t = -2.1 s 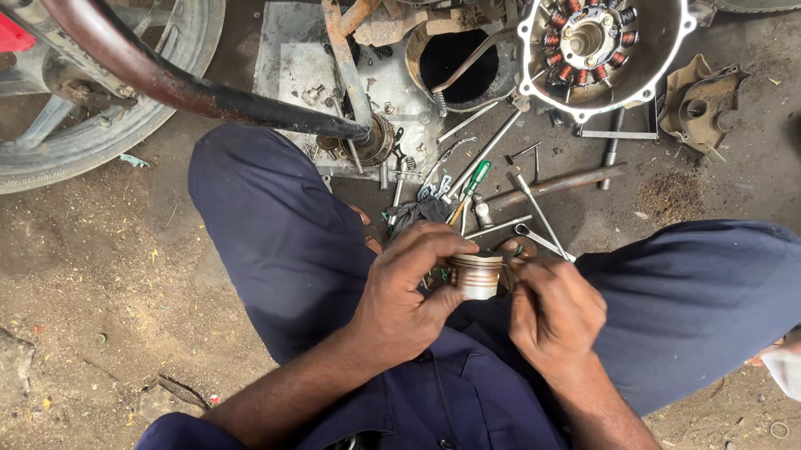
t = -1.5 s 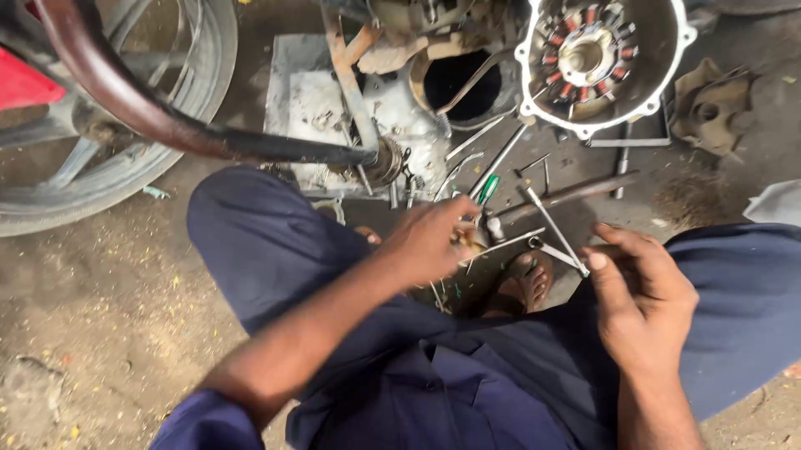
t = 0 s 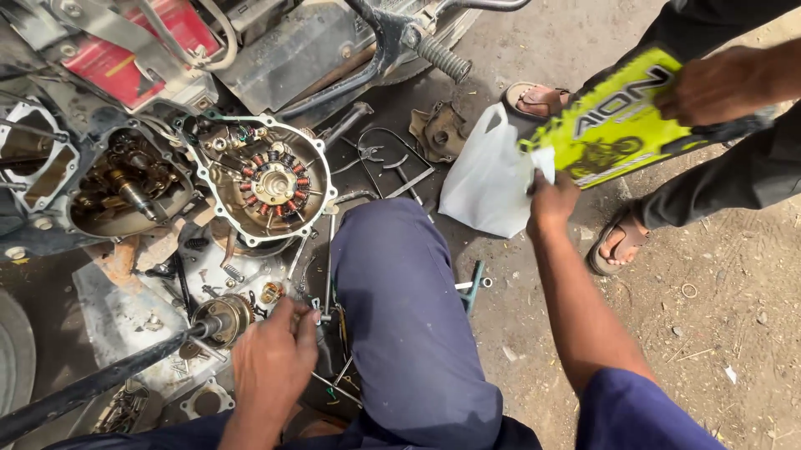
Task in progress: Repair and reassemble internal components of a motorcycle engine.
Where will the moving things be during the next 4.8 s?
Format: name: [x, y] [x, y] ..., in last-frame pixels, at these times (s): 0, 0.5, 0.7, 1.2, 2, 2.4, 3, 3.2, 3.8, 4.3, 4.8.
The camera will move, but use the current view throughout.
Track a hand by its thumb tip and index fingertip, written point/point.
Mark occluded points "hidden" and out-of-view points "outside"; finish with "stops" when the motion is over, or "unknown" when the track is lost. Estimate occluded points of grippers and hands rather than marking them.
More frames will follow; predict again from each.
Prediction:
white plastic carrier bag: [491, 177] [505, 263] [508, 265] [514, 269] [478, 271] [496, 267] [533, 275] [503, 266] [513, 270] [518, 265] [512, 263]
black, white and red patterned parts packet: hidden hidden hidden hidden [485, 281] [495, 176] [424, 182] stops
clear parts packet with blue and yellow print: hidden hidden hidden hidden hidden hidden hidden [498, 281] [602, 198] [354, 162] [354, 162]
left hand: [316, 314]/[303, 318] [499, 219]/[493, 168] [483, 205]/[477, 190] [492, 212]/[492, 189] [459, 239]/[471, 213] [467, 254]/[474, 243] [475, 246]/[482, 237] [473, 249]/[484, 233] [474, 254]/[483, 246] [471, 267]/[475, 253] [474, 270]/[471, 259]
right hand: [536, 171]/[539, 166] [496, 282]/[491, 271] [525, 296]/[520, 285] [546, 303]/[568, 290] [484, 286]/[495, 266] [533, 207]/[547, 183] [491, 277]/[497, 250] [519, 293]/[518, 265] [622, 200]/[625, 187] [467, 275]/[466, 266] [473, 274]/[475, 277]

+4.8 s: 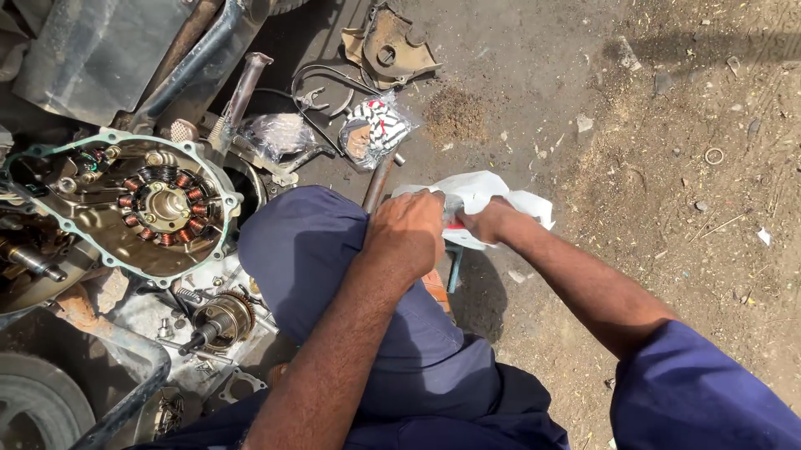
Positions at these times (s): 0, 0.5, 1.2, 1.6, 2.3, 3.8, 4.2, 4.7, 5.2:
white plastic carrier bag: [488, 200] [485, 209] [490, 216] [496, 211] [465, 224] [422, 182] stops
silvery pouch with red and white label: hidden hidden hidden hidden hidden outside [268, 352] [284, 337] [337, 339]
green-handled screwdriver: hidden hidden hidden hidden hidden [341, 249] [345, 253] [280, 312] [316, 306]
left hand: [439, 225]/[435, 211] [433, 232]/[436, 218] [433, 232]/[442, 215] [450, 233]/[455, 217] [427, 182]/[421, 180] outside/[219, 403] [241, 338]/[251, 328] [263, 323]/[268, 309] [323, 330]/[325, 311]
right hand: [458, 214]/[462, 215] [451, 236]/[453, 204] [471, 208]/[471, 209] [460, 204]/[465, 198] [461, 191]/[470, 193] [364, 265]/[360, 264] [380, 240]/[383, 235] [300, 303]/[330, 288] [360, 262]/[374, 257]

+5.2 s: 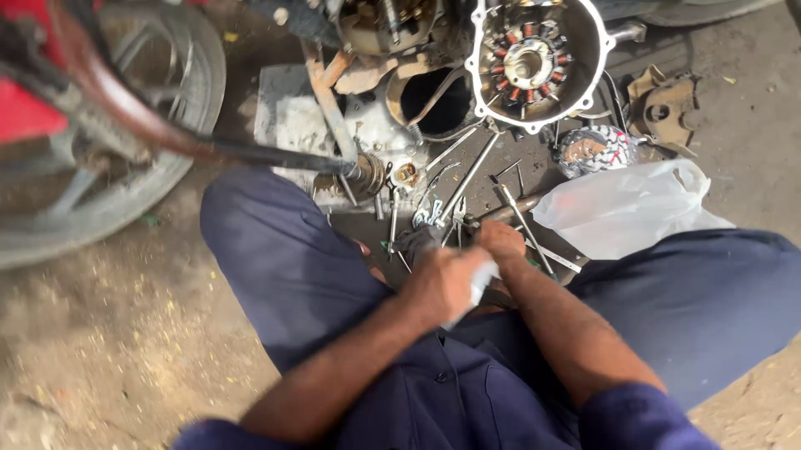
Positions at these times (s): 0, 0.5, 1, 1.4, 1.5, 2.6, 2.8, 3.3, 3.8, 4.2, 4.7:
silvery pouch with red and white label: [473, 285] [443, 236] [445, 254] [448, 287] [456, 288] [458, 237] [460, 244] [418, 235] [412, 236] [436, 238] [412, 225]
green-handled screwdriver: [508, 251] [550, 277] stops
left hand: [468, 269]/[485, 257] [438, 219]/[443, 214] [452, 215]/[443, 217] [427, 227]/[426, 229] [420, 232]/[422, 233] [449, 215]/[430, 218] [511, 276]/[486, 191] [364, 188]/[430, 201] [352, 191]/[421, 204] [413, 227]/[452, 210] [350, 210]/[428, 191]
right hand: [471, 235]/[479, 240] [450, 216]/[439, 224] [445, 237]/[451, 235] [458, 269]/[468, 270] [481, 261]/[482, 265] [497, 234]/[462, 231] [480, 244]/[458, 241] [489, 259]/[473, 268] [460, 273]/[452, 274] [460, 268]/[445, 257] [461, 257]/[470, 249]

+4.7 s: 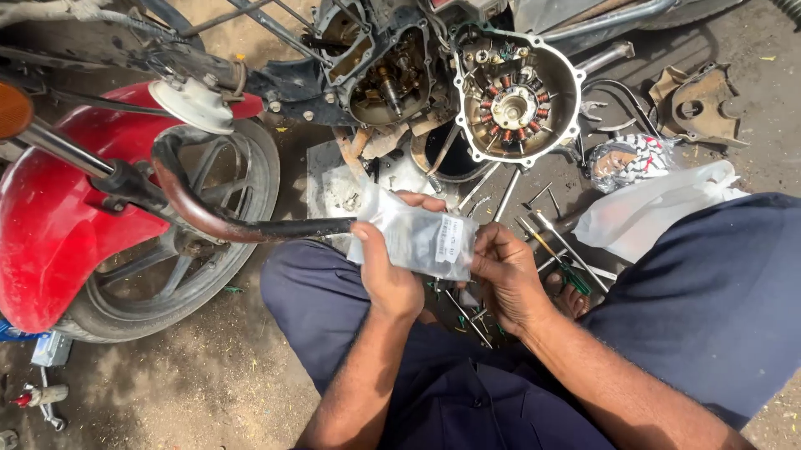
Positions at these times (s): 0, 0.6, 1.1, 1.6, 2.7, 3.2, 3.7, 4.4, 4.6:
silvery pouch with red and white label: [416, 235] [431, 253] [406, 245] [469, 289] stops
small clear plastic wrapper: hidden hidden [516, 227] [505, 223] [481, 238] [494, 247] [508, 255] [519, 247] [519, 247]
dark metal timing chain: hidden hidden [511, 226] [488, 226] [471, 239] [484, 248] [494, 257] [508, 248] [510, 249]
green-handled screwdriver: [554, 257] [554, 257] hidden hidden [491, 222] [508, 236] [534, 203] [497, 229] [497, 229]
left hand: [350, 226]/[415, 202] [395, 244]/[439, 218] [391, 233]/[421, 219] [474, 232]/[481, 232] [457, 215]/[465, 215] [479, 216]/[480, 214] [495, 232]/[500, 214] [498, 224]/[499, 231] [498, 222]/[501, 238]
right hand: [468, 257]/[475, 249] [472, 259]/[458, 253] [545, 231]/[526, 209] [520, 221]/[515, 216] [495, 228]/[499, 222] [504, 235]/[520, 243] [534, 206]/[551, 208] [493, 229]/[494, 232] [492, 226]/[490, 232]

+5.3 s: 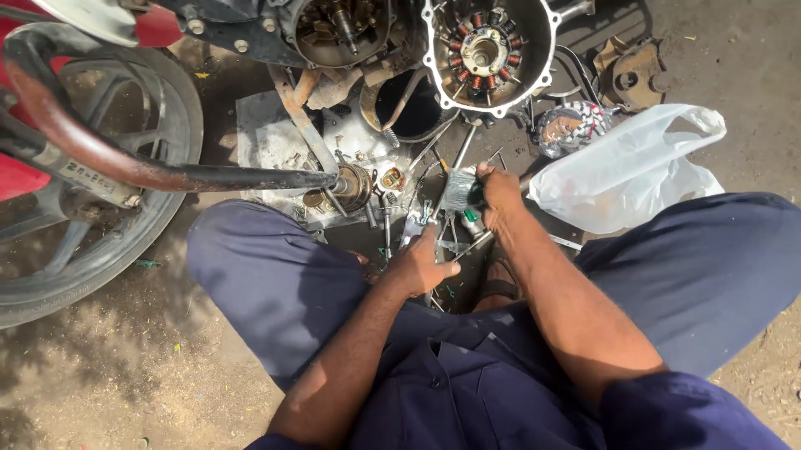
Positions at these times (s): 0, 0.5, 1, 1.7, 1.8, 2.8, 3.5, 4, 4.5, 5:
small clear plastic wrapper: [461, 191] [393, 186] [464, 295] stops
dark metal timing chain: [461, 191] [412, 192] [406, 196] [183, 30] outside outside outside outside outside outside
left hand: [456, 264]/[445, 229] [391, 194]/[379, 168] [395, 211]/[385, 191] outside outside outside outside outside outside outside
right hand: [481, 163]/[478, 168] [426, 187]/[414, 174] [410, 201]/[403, 184] [260, 67]/[262, 49] outside [306, 61]/[311, 45] [289, 44]/[299, 29] [310, 46]/[323, 44] [293, 42]/[309, 43] [292, 29]/[310, 41]

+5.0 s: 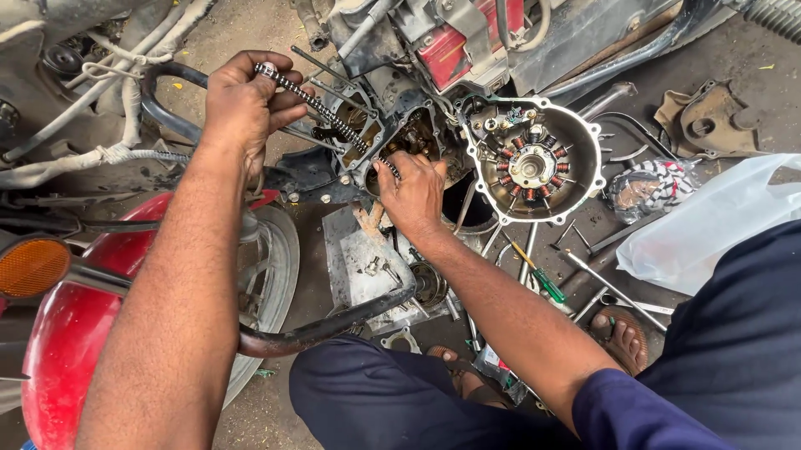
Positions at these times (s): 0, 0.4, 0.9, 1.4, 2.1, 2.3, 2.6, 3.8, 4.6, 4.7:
dark metal timing chain: [325, 115] [322, 110] [308, 115] [316, 103] [328, 109] [328, 128] [328, 138] [329, 126] [323, 132] [324, 130]
left hand: [270, 78]/[285, 62] [272, 74]/[284, 53] [245, 87]/[257, 68] [262, 68]/[275, 55] [268, 70]/[281, 49] [270, 62]/[284, 55] [272, 89]/[282, 100] [302, 87]/[285, 83] [290, 96]/[277, 79] [294, 98]/[279, 84]

